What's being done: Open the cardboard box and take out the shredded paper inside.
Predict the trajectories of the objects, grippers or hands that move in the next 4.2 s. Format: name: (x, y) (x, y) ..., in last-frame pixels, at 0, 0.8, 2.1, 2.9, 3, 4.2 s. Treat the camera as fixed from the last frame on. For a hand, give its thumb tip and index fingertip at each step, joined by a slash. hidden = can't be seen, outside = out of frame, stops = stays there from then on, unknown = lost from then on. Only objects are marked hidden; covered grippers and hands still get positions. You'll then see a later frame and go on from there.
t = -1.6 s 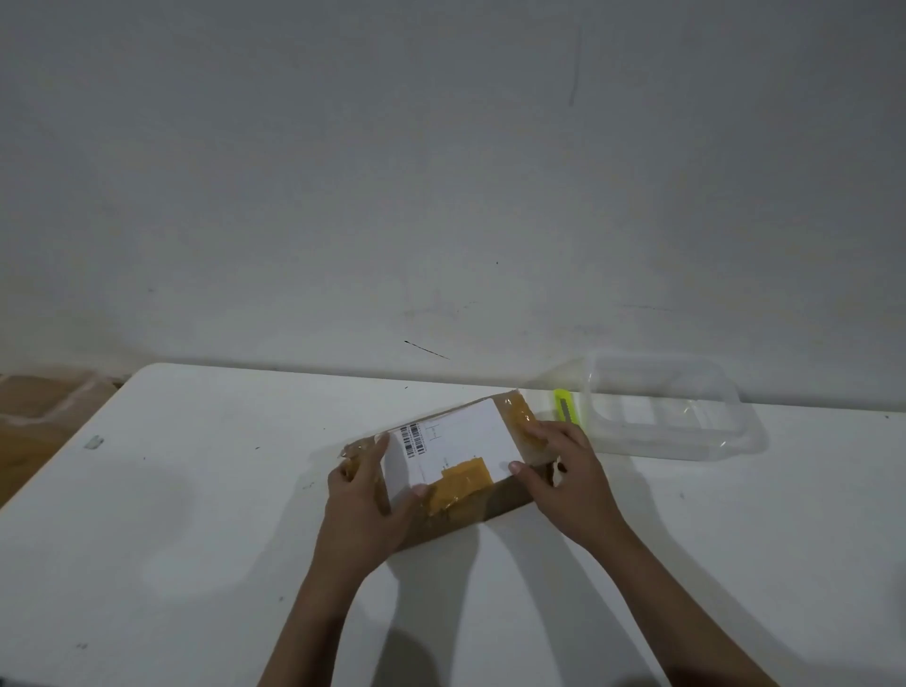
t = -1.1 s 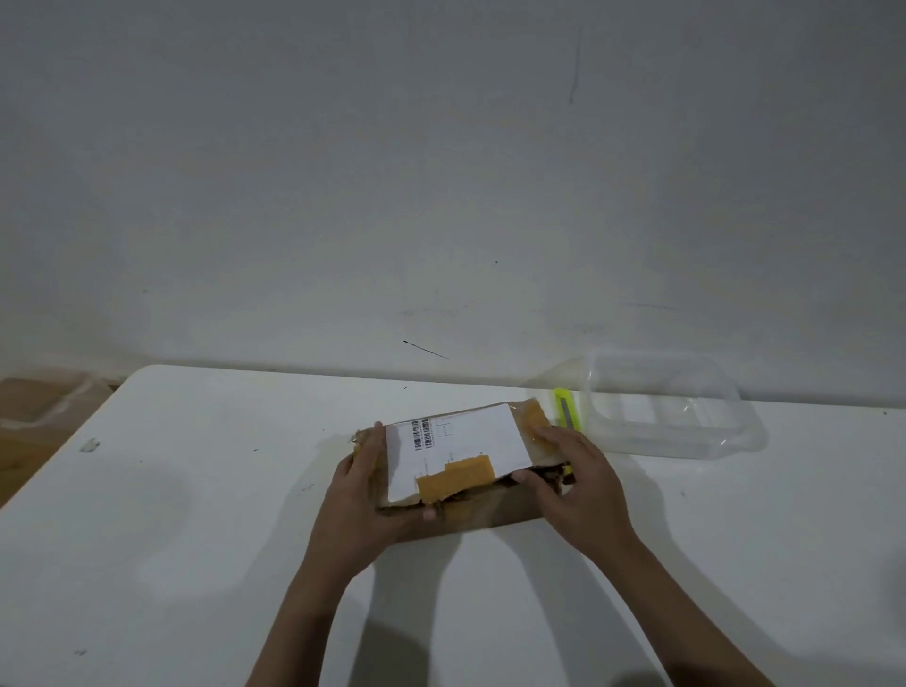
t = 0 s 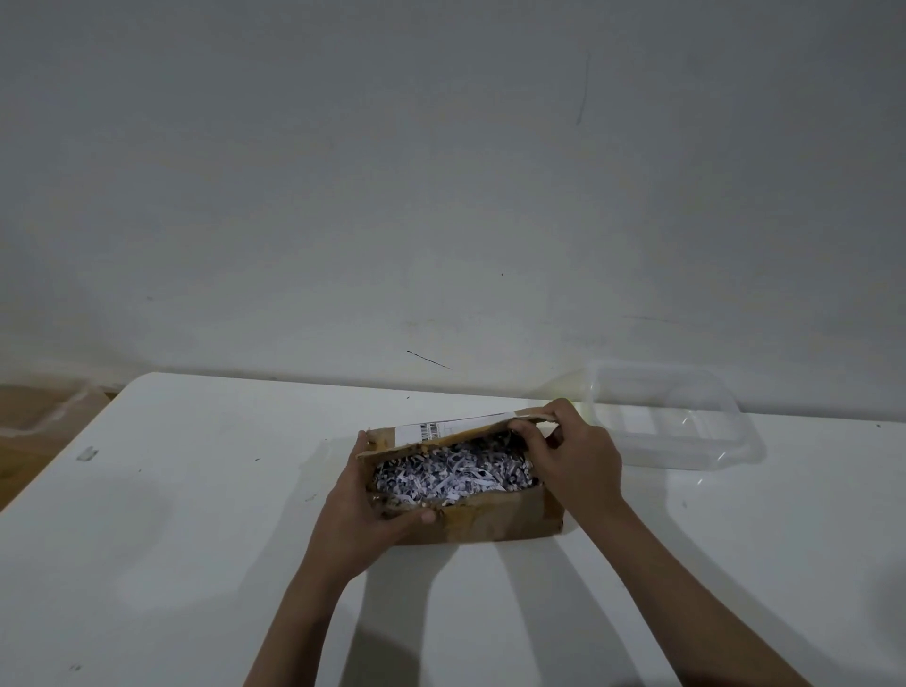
left hand: (434, 512)/(381, 429) (391, 481)/(368, 452) (383, 432)/(357, 468) (351, 484)/(363, 451) (348, 485)/(363, 459) (361, 449)/(352, 442)
right hand: (513, 414)/(538, 419) (513, 485)/(534, 440) (511, 421)/(536, 426) (523, 449)/(532, 434) (522, 453)/(534, 435) (531, 435)/(543, 425)

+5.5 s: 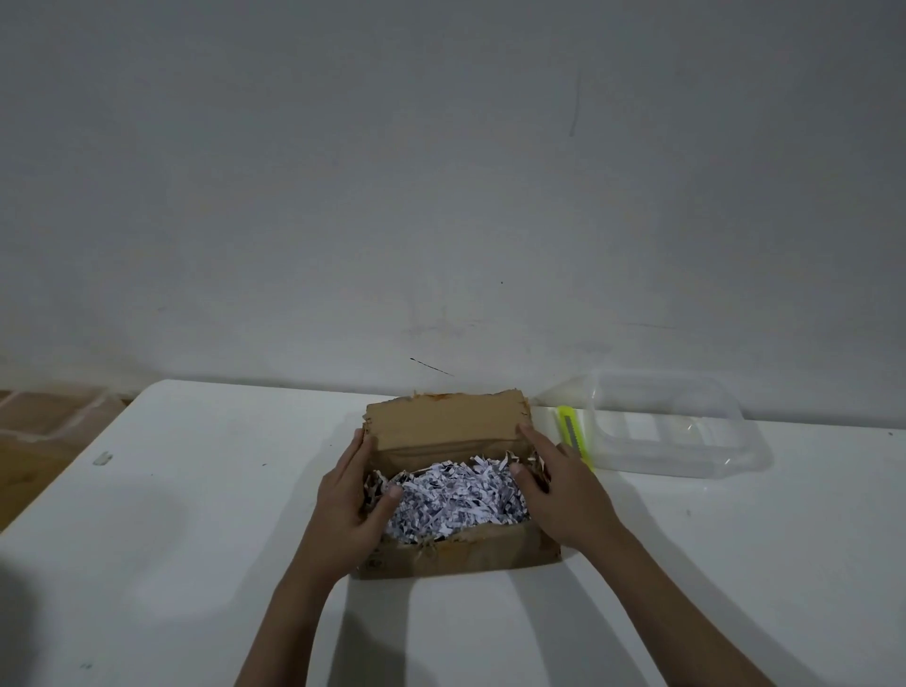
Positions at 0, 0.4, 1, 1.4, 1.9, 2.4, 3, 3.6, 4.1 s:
clump of shredded paper: (452, 499) (452, 499) (451, 493) (450, 491) (447, 500) (448, 508) (446, 503) (447, 459) (456, 451)
left hand: (398, 482)/(371, 428) (410, 469)/(392, 440) (435, 499)/(416, 464) (437, 500)/(427, 450) (446, 525)/(436, 469) (445, 547)/(445, 485) (441, 544)/(435, 488) (444, 494)/(437, 434) (441, 479)/(447, 437)
right hand: (513, 457)/(520, 414) (512, 455)/(515, 433) (471, 491)/(484, 441) (456, 493)/(474, 450) (455, 512)/(457, 470) (449, 532)/(443, 481) (449, 527)/(445, 491) (450, 480)/(447, 428) (460, 469)/(456, 446)

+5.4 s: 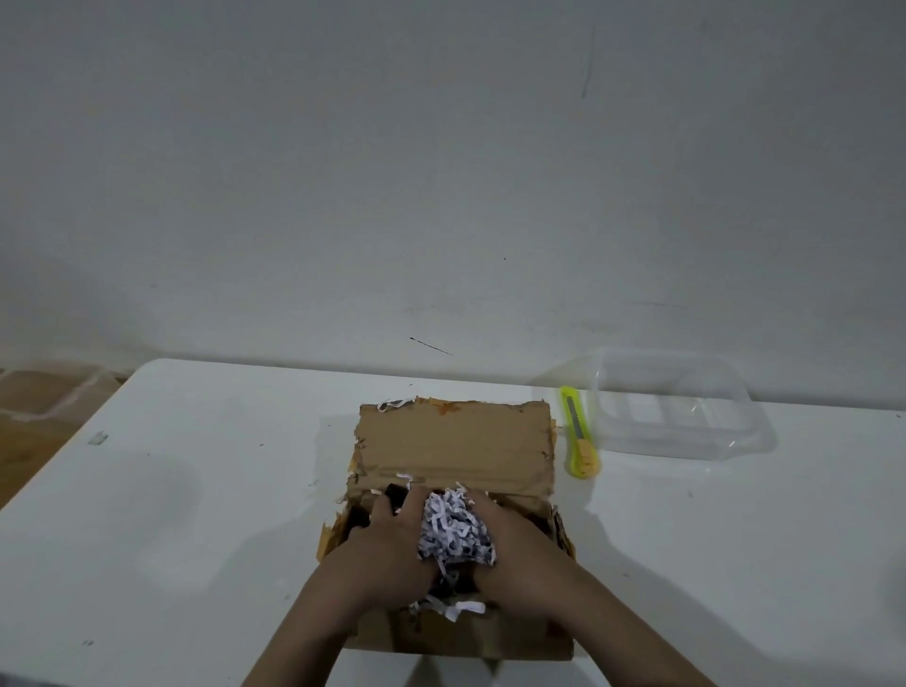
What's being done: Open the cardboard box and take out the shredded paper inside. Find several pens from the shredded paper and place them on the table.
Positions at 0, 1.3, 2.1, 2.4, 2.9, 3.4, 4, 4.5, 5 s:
brown cardboard box: (450, 535) (450, 535) (450, 535) (450, 535) (450, 535) (444, 468) (443, 459) (440, 476) (446, 482)
clump of shredded paper: (454, 531) (550, 397) (730, 537) (716, 527) (704, 525) stops
bundle of black and green pens: hidden (470, 358) hidden hidden (647, 464) stops
left hand: (443, 554)/(429, 478) (518, 409)/(525, 364) (719, 529)/(707, 484) (683, 514)/(660, 444) (568, 425)/(564, 390) (413, 474)/(403, 439) (409, 472)/(415, 456) (421, 502)/(390, 421) (438, 545)/(378, 427)
right hand: (464, 558)/(444, 473) (543, 418)/(538, 364) (716, 533)/(719, 492) (714, 529)/(739, 455) (679, 478)/(668, 415) (487, 476)/(460, 431) (471, 490)/(459, 464) (505, 490)/(487, 495) (403, 462)/(400, 423)

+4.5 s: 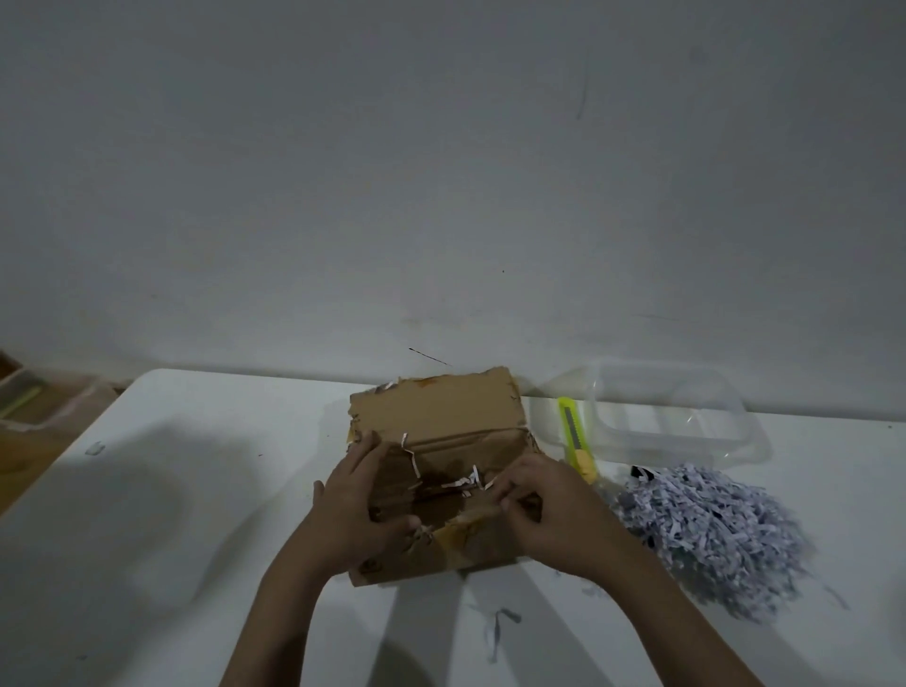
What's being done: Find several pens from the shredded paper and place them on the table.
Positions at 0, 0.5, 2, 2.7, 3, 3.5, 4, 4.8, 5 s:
brown cardboard box: (442, 484) (451, 490) (447, 480) (465, 489) (488, 497) stops
left hand: (419, 512)/(389, 432) (437, 555)/(378, 437) (436, 544)/(377, 441) (449, 558)/(393, 443) (473, 566)/(416, 444) (473, 569)/(409, 446) (472, 561)/(408, 447) stops
right hand: (504, 500)/(486, 505) (402, 472)/(399, 433) (431, 497)/(415, 492) (573, 451)/(570, 450) (641, 483)/(628, 469) (447, 508)/(433, 494) (449, 524)/(451, 533) (450, 517)/(444, 529) (446, 517)/(444, 529)

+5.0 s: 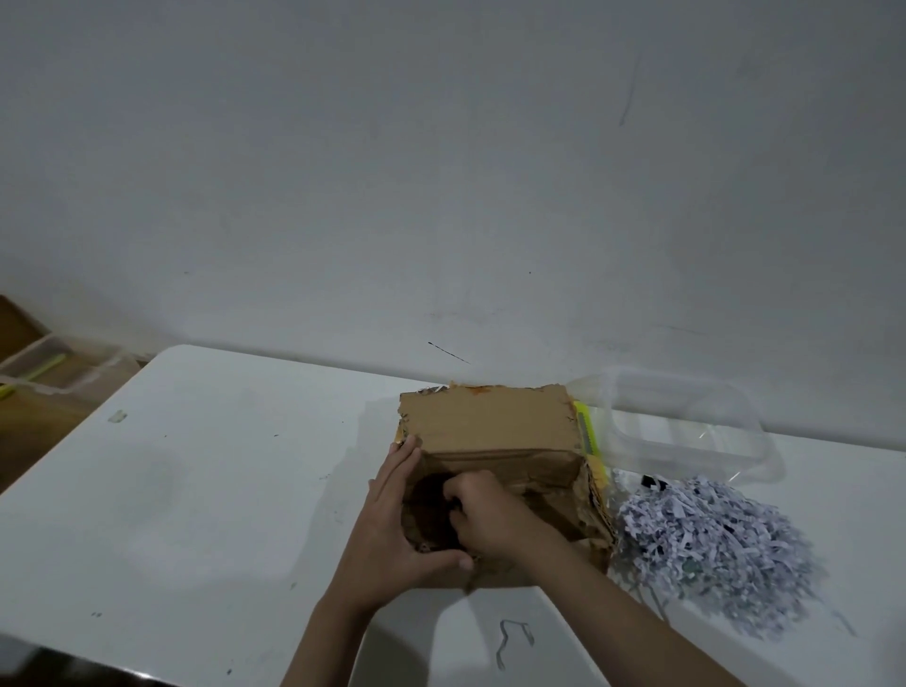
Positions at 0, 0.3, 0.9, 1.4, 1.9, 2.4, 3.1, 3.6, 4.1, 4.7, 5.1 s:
brown cardboard box: (500, 490) (494, 493) (496, 493) (472, 493) (479, 512) (481, 511) (482, 513) (441, 481) (449, 466) (440, 474) (440, 474)
left hand: (478, 556)/(423, 441) (480, 555)/(424, 439) (480, 553)/(426, 443) (471, 524)/(415, 469) (460, 544)/(431, 555) (520, 577)/(472, 469) (524, 588)/(467, 461) (386, 508)/(344, 456) (379, 519)/(365, 478) (723, 537)/(719, 502) (712, 566)/(678, 512)
right hand: (457, 510)/(454, 522) (498, 464)/(499, 469) (676, 489)/(656, 485) (579, 489)/(556, 482) (555, 483)/(556, 449) (568, 468)/(574, 451) (571, 466)/(577, 449) (510, 512)/(502, 495) (492, 532)/(479, 512) (765, 550)/(745, 521) (780, 571)/(769, 540)

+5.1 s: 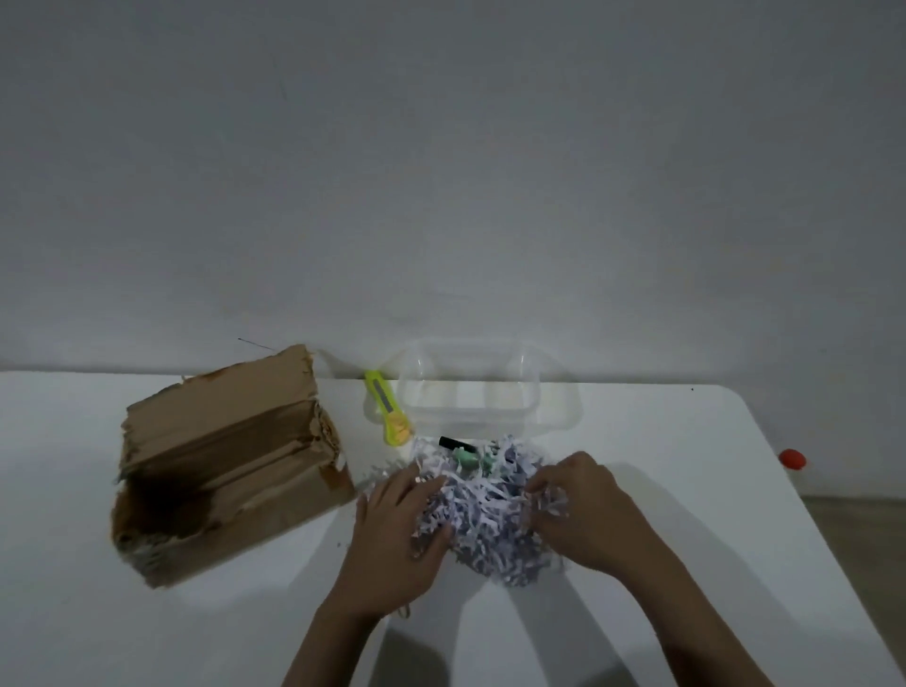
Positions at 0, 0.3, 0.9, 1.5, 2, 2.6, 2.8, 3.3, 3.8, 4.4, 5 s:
clump of shredded paper: (484, 510) (479, 528) (478, 538) (479, 540) (480, 533) stops
bundle of black and green pens: (464, 453) (464, 456) (468, 468) (496, 463) (493, 441) (494, 429) (492, 444) (486, 463) (515, 448) (528, 463) (613, 427)
left hand: (452, 518)/(446, 472) (480, 508)/(463, 454) (467, 518)/(449, 479) (465, 519)/(451, 485) (465, 518)/(452, 486) (471, 520)/(449, 463) (479, 486)/(462, 439) (456, 474)/(465, 485) (467, 476)/(467, 447) (466, 464)/(480, 456) (469, 489)/(466, 471)
right hand: (520, 513)/(521, 486) (486, 449)/(477, 447) (487, 452)/(479, 448) (499, 467)/(516, 463) (503, 436)/(507, 435) (515, 415)/(503, 400) (508, 430)/(499, 412) (502, 453)/(493, 434) (537, 436)/(529, 429) (552, 446)/(540, 438) (639, 414)/(624, 406)

